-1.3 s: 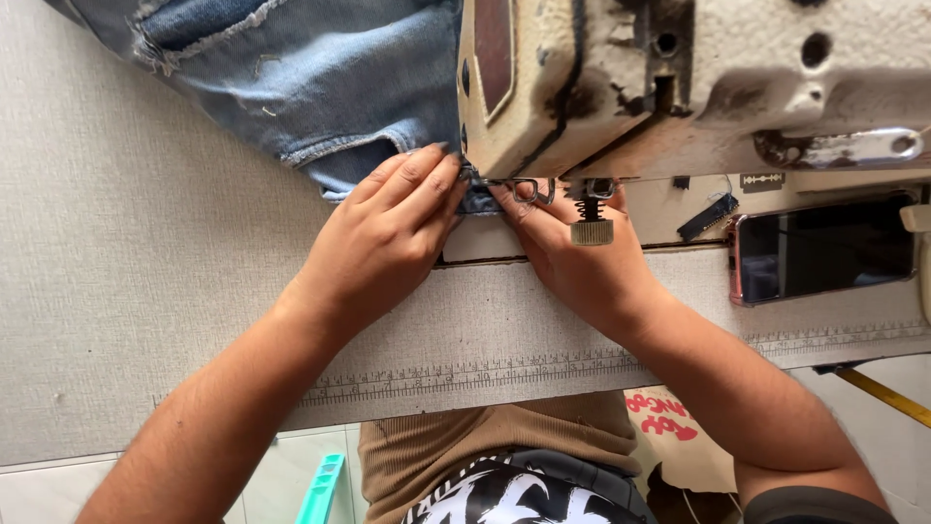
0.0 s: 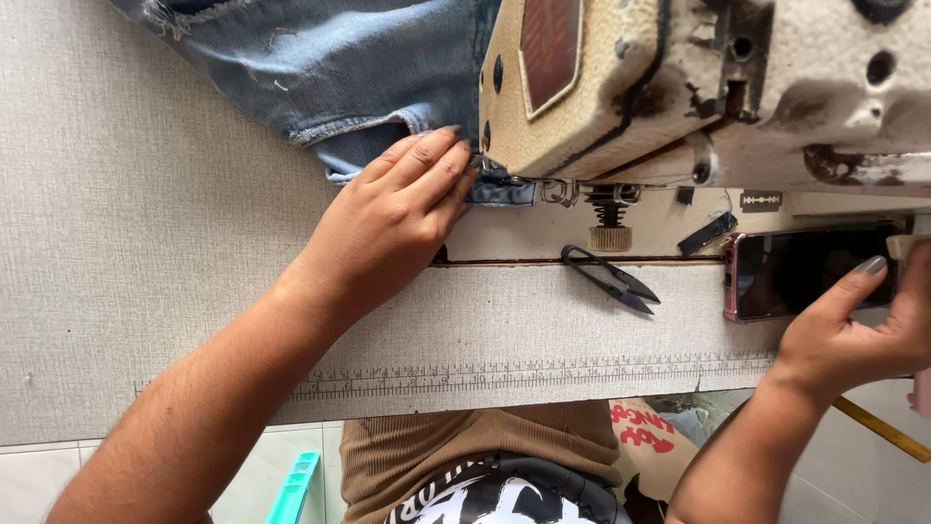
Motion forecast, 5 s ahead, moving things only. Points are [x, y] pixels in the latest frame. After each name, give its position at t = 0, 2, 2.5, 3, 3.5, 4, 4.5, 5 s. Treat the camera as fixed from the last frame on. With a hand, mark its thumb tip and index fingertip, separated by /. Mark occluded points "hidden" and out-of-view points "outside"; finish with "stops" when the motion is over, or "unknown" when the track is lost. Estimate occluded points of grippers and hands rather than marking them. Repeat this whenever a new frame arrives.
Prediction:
light blue ripped denim shorts: [356, 65] [290, 11] [242, 137] [239, 167] [258, 167] [255, 159] [238, 163] [232, 157]
black thread snips: [611, 279] [611, 279] [599, 282] [301, 466] [306, 475] [312, 484] [318, 494] [166, 370]
left hand: [452, 196]/[476, 169] [273, 283]/[291, 231] [378, 476]/[354, 412] [345, 449]/[352, 378] [388, 360]/[373, 321] [364, 430]/[364, 369] [348, 445]/[269, 439] [233, 354]/[182, 309]

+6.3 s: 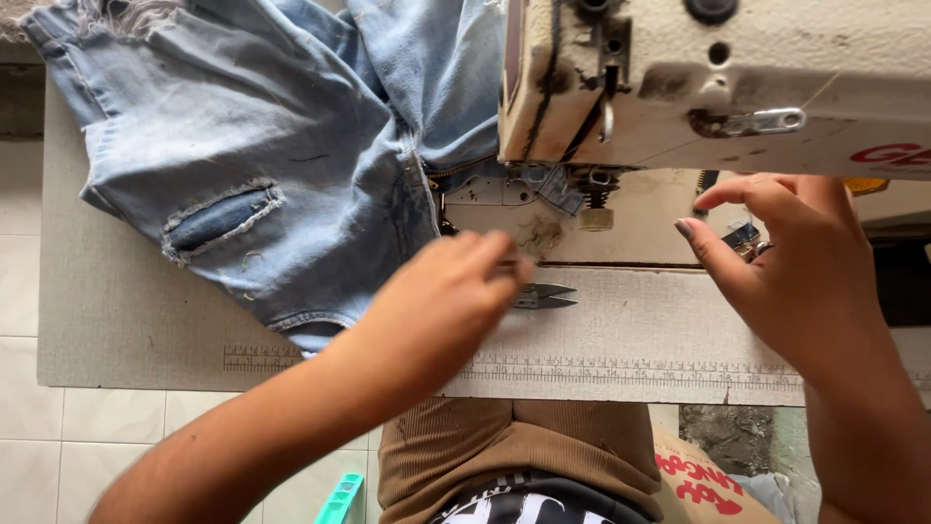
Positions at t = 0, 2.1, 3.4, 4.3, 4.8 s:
light blue ripped denim shorts: [335, 138] [202, 283] [193, 306] [240, 276] [161, 277]
right hand: [689, 231]/[704, 210] [384, 425]/[364, 404] [298, 321]/[304, 324] [274, 281]/[290, 294] [330, 363]/[333, 358]

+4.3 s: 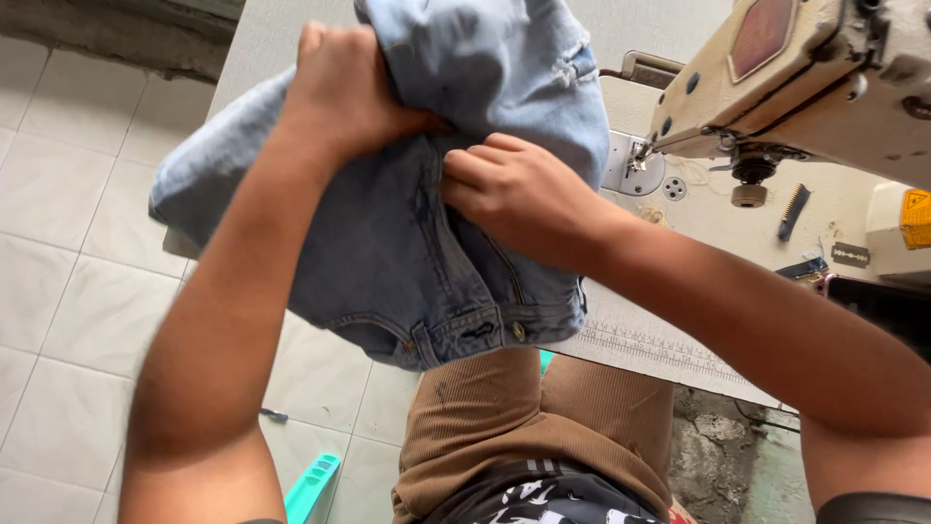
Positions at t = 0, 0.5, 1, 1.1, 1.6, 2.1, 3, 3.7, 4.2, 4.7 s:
light blue ripped denim shorts: [407, 182] [397, 147] [401, 132] [391, 136] [413, 136] [416, 140] [407, 148] [407, 154] [431, 142] [431, 142]
right hand: [457, 185]/[465, 200] [497, 260]/[489, 262] [488, 232]/[488, 224] [490, 229]/[487, 220] [529, 278]/[512, 267] [511, 271]/[506, 274] [493, 291]/[476, 268] [571, 294]/[544, 268] [512, 264]/[514, 243] [517, 300]/[514, 258]

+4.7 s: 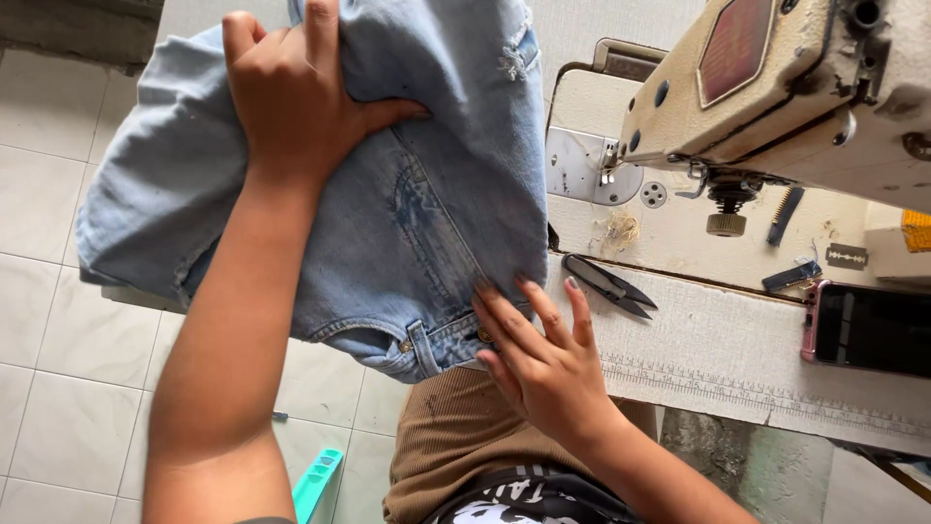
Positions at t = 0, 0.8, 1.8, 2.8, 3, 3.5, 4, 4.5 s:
light blue ripped denim shorts: [371, 182] [381, 185] [378, 192] [335, 183] [358, 176] [341, 234] [371, 202] [411, 231]
black thread snips: [610, 285] [610, 285] [610, 285] [610, 285] [610, 285] [610, 285] [610, 285] [518, 370]
left hand: [445, 116]/outside [431, 160]/outside [332, 216]/[311, 214] [404, 265]/[394, 252] [362, 219]/[321, 244] [492, 254]/[489, 210] [458, 243]/[459, 203] [482, 410]/[503, 353]
right hand: [480, 348]/[475, 301] [493, 390]/[467, 368] [496, 354]/[481, 317] [440, 373]/[414, 334] [454, 309]/[482, 282] [467, 339]/[474, 333] [613, 305]/[630, 283] [534, 413]/[536, 385]

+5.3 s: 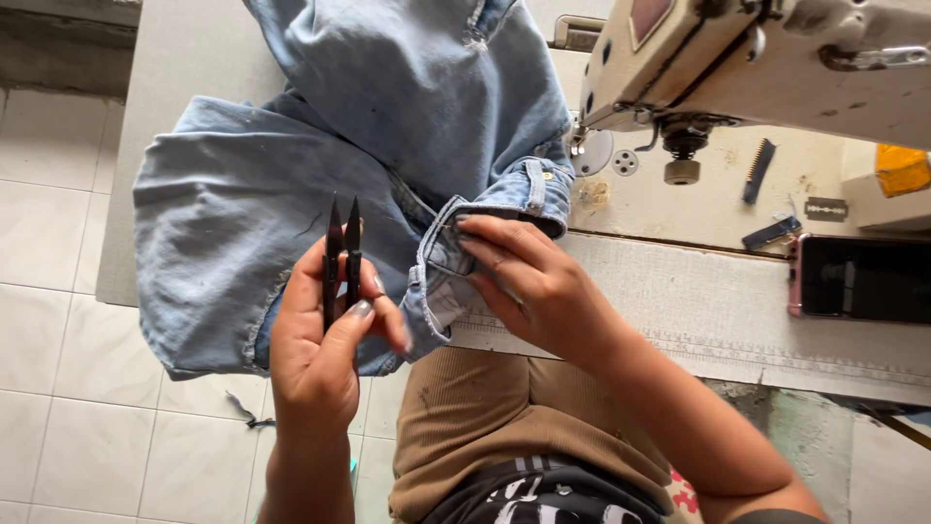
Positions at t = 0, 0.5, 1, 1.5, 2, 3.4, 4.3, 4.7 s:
light blue ripped denim shorts: [371, 167] [381, 158] [393, 155] [406, 135] [416, 126] [425, 140] [418, 139] [403, 149]
black thread snips: [342, 265] [404, 257] [459, 249] [484, 227] [489, 221] [553, 314] hidden hidden
left hand: [369, 299]/[358, 231] [435, 273]/[439, 238] [462, 248]/[447, 248] [492, 225]/[477, 201] [499, 213]/[486, 214] [570, 340]/[560, 328] [526, 237]/[505, 221] [531, 230]/[519, 238]
right hand: [475, 271]/[462, 242] [488, 237]/[487, 242] [496, 224]/[496, 231] [527, 193]/[526, 206] [538, 184]/[531, 201] [839, 274]/[823, 275] [769, 264]/[752, 271] [802, 297]/[797, 302]

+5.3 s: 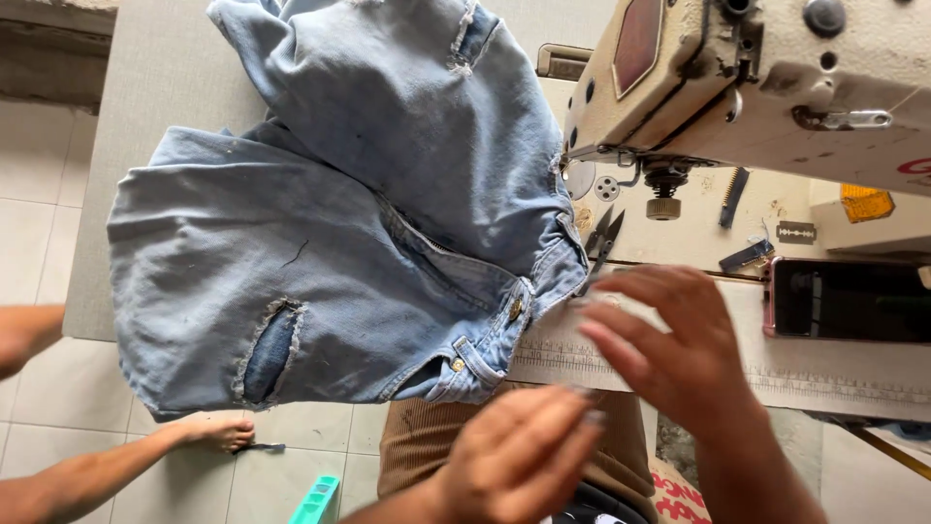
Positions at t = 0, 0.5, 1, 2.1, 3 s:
light blue ripped denim shorts: [356, 211] [342, 200] [344, 201] [370, 196] [370, 196]
black thread snips: [602, 242] [602, 242] [602, 242] [715, 257] [584, 322]
left hand: [585, 436]/[589, 417] [473, 350]/[472, 334] [480, 353]/[477, 337] [661, 272]/[675, 267] [553, 331]/[545, 331]
right hand: [584, 330]/[588, 311] [569, 332]/[577, 326] [675, 275]/[685, 285] [575, 373]/[572, 362] [612, 314]/[601, 307]

